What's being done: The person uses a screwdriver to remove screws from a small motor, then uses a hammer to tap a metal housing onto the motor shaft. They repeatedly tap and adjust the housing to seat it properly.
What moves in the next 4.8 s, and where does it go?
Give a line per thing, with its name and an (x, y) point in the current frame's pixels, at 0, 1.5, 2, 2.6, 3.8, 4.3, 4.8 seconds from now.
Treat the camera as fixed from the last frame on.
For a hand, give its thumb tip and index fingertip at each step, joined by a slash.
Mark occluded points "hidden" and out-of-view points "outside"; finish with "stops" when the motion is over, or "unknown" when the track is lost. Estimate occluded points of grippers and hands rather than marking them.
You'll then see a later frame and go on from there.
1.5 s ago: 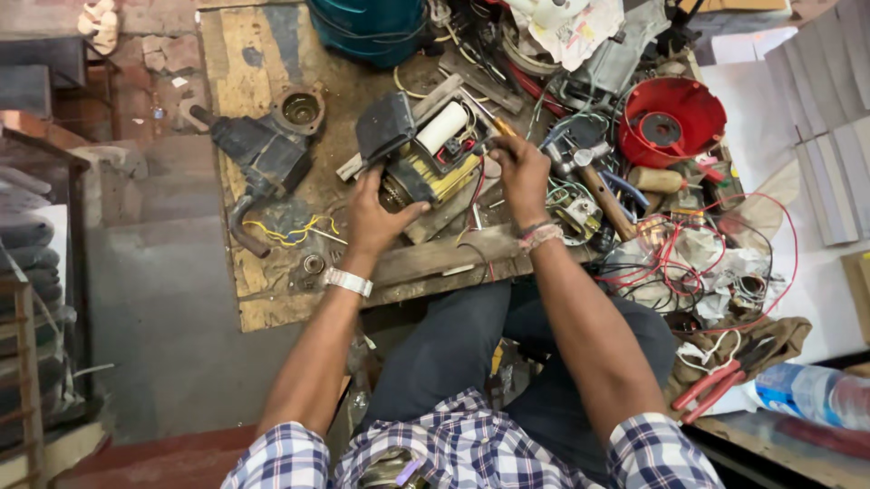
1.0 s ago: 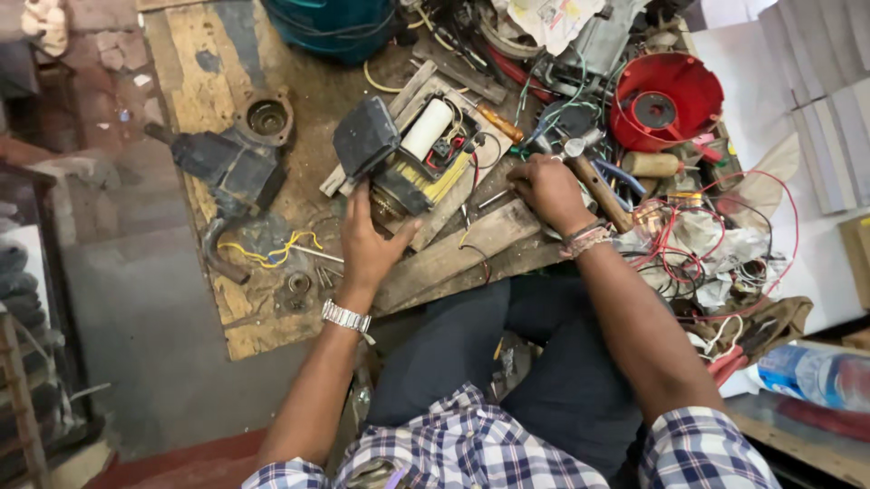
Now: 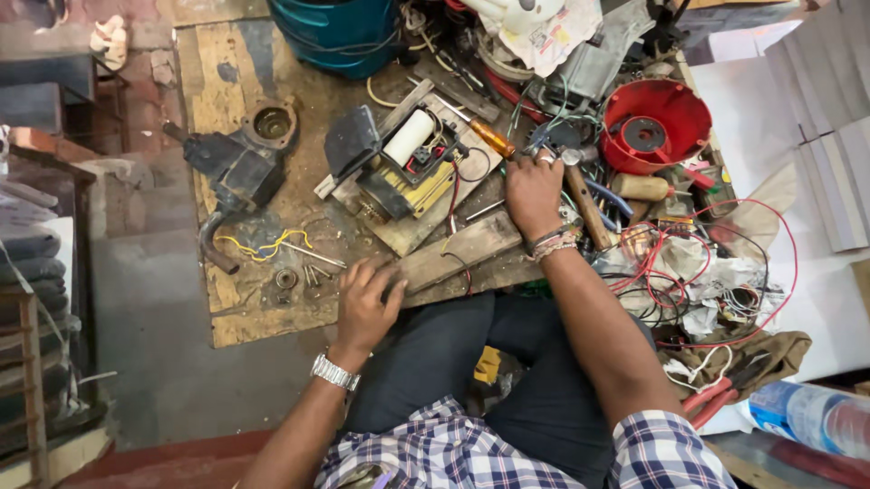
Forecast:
small green-handled screwdriver: hidden (414, 222) (412, 222) (404, 240) (456, 231) (444, 237) (435, 245)
left hand: (402, 282)/(396, 268) (385, 216)/(374, 201) (379, 209)/(374, 200) (360, 200)/(352, 195) (330, 197)/(321, 180) (286, 225)/(273, 198) (378, 223)/(347, 194)
right hand: (513, 175)/(514, 175) (428, 236)/(430, 222) (432, 223)/(431, 239) (414, 250)/(411, 236) (472, 246)/(471, 229) (463, 250)/(462, 234) (450, 258)/(448, 242)

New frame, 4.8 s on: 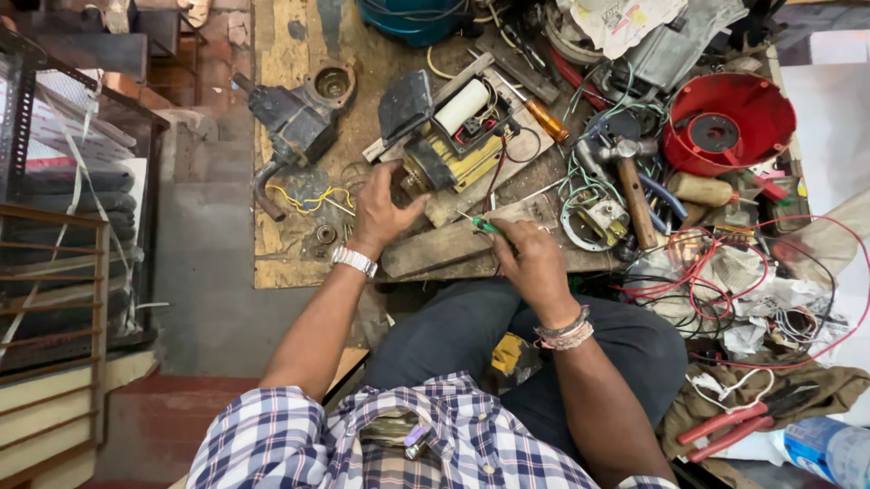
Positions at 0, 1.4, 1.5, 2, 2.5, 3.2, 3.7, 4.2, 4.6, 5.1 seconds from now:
small green-handled screwdriver: (478, 223) (533, 166) (525, 174) (477, 219) (449, 196) (444, 209) (445, 213) (503, 236) (455, 235) (415, 230)
left hand: (426, 196)/(399, 164) (425, 204)/(406, 165) (427, 216)/(402, 173) (413, 211)/(416, 202) (411, 175)/(409, 168) (404, 176)/(406, 167) (408, 172)/(408, 163) (422, 191)/(408, 167) (431, 196)/(406, 163) (401, 189)/(401, 173)
right hand: (492, 238)/(492, 222) (542, 169)/(534, 161) (539, 171)/(533, 165) (453, 215)/(458, 210) (435, 190)/(443, 187) (436, 201)/(449, 202) (440, 217)/(445, 205) (496, 241)/(510, 229) (470, 258)/(460, 237) (417, 248)/(411, 236)

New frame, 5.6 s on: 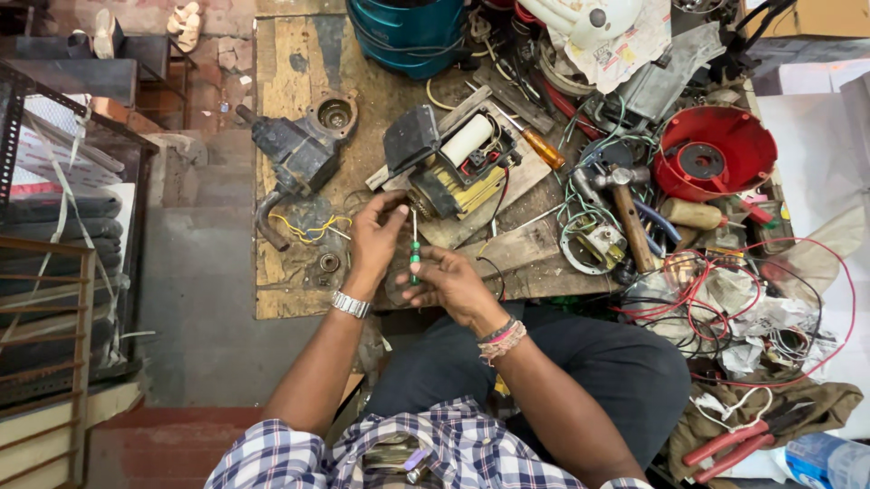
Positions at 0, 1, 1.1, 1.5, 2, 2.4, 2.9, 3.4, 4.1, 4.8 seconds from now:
small green-handled screwdriver: (415, 247) (420, 221) (419, 221) (418, 233) (427, 234) (421, 238) (422, 232) (426, 242) (417, 262) (441, 236)
left hand: (405, 209)/(404, 194) (400, 215)/(407, 188) (399, 217)/(408, 186) (401, 209)/(405, 189) (408, 200)/(404, 189) (420, 203)/(403, 190) (416, 202)/(403, 188) (405, 210)/(404, 212) (407, 206)/(412, 203) (418, 217)/(423, 216)
right hand: (417, 264)/(411, 255) (420, 218)/(411, 225) (423, 219)/(413, 225) (422, 229)/(412, 233) (420, 239)/(416, 243) (417, 237)/(410, 241) (418, 231)/(411, 236) (419, 232)/(411, 233) (409, 254)/(405, 258) (425, 233)/(437, 231)

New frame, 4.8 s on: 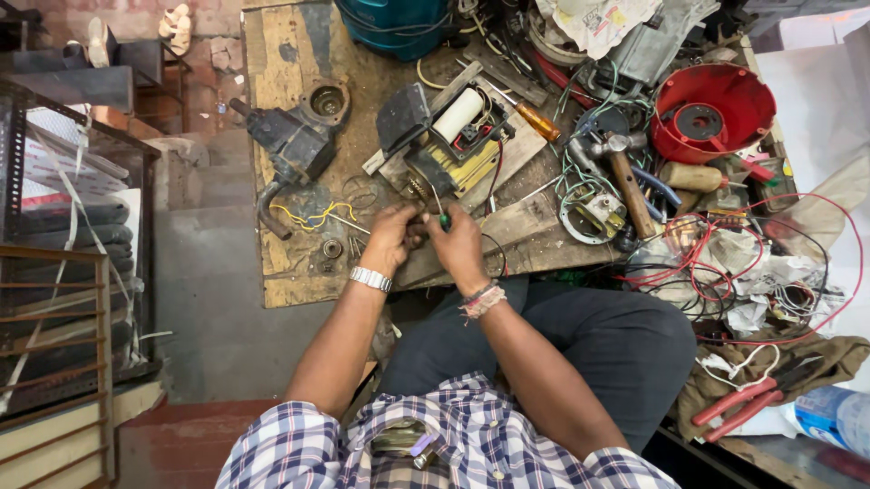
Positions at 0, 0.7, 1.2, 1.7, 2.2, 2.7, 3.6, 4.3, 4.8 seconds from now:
left hand: (418, 199)/(423, 197) (422, 202)/(422, 201) (384, 214)/(374, 201) (390, 209)/(389, 198) (400, 181)/(401, 178) (394, 174)/(398, 172) (425, 204)/(425, 209) (405, 197)/(408, 182) (398, 195)/(402, 174)
right hand: (426, 213)/(437, 212) (438, 222)/(441, 230) (434, 228)/(434, 232) (442, 236)/(442, 236) (422, 231)/(432, 217) (424, 229)/(426, 224) (426, 235)/(421, 230) (422, 222)/(419, 216) (423, 213)/(422, 212)

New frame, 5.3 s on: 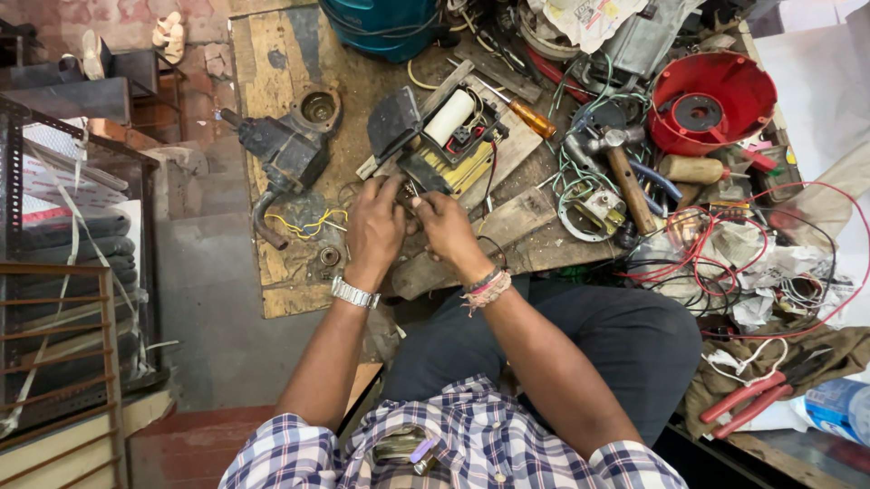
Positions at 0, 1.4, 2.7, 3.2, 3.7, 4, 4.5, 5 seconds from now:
small green-handled screwdriver: (417, 200) (425, 220) hidden (376, 203) (400, 211) (430, 219) (419, 208) (432, 217)
left hand: (394, 204)/(398, 176) (411, 186)/(396, 170) (379, 187)/(394, 170) (370, 188)/(390, 176) (374, 177)/(392, 184) (383, 179)/(398, 179) (389, 171)/(390, 171) (399, 180)/(395, 173)
right hand: (416, 200)/(410, 208) (423, 218)/(418, 221) (386, 185)/(371, 191) (386, 183)/(374, 190) (406, 191)/(389, 193) (435, 205)/(426, 212) (423, 199)/(425, 205) (433, 220)/(436, 213)

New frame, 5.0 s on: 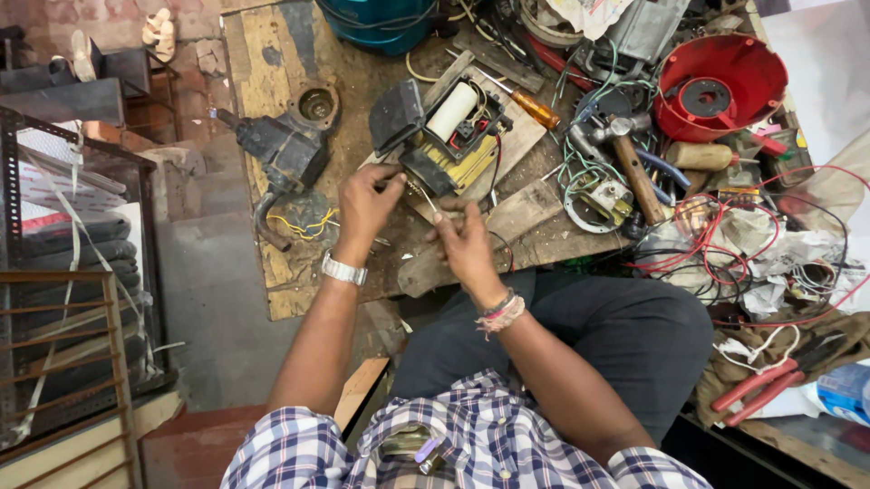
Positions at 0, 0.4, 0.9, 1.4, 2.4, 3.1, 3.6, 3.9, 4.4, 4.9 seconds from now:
right hand: (436, 215)/(439, 208) (436, 213)/(441, 204) (436, 214)/(442, 206) (437, 215)/(443, 209) (446, 224)/(450, 214) (431, 230)/(424, 227) stops

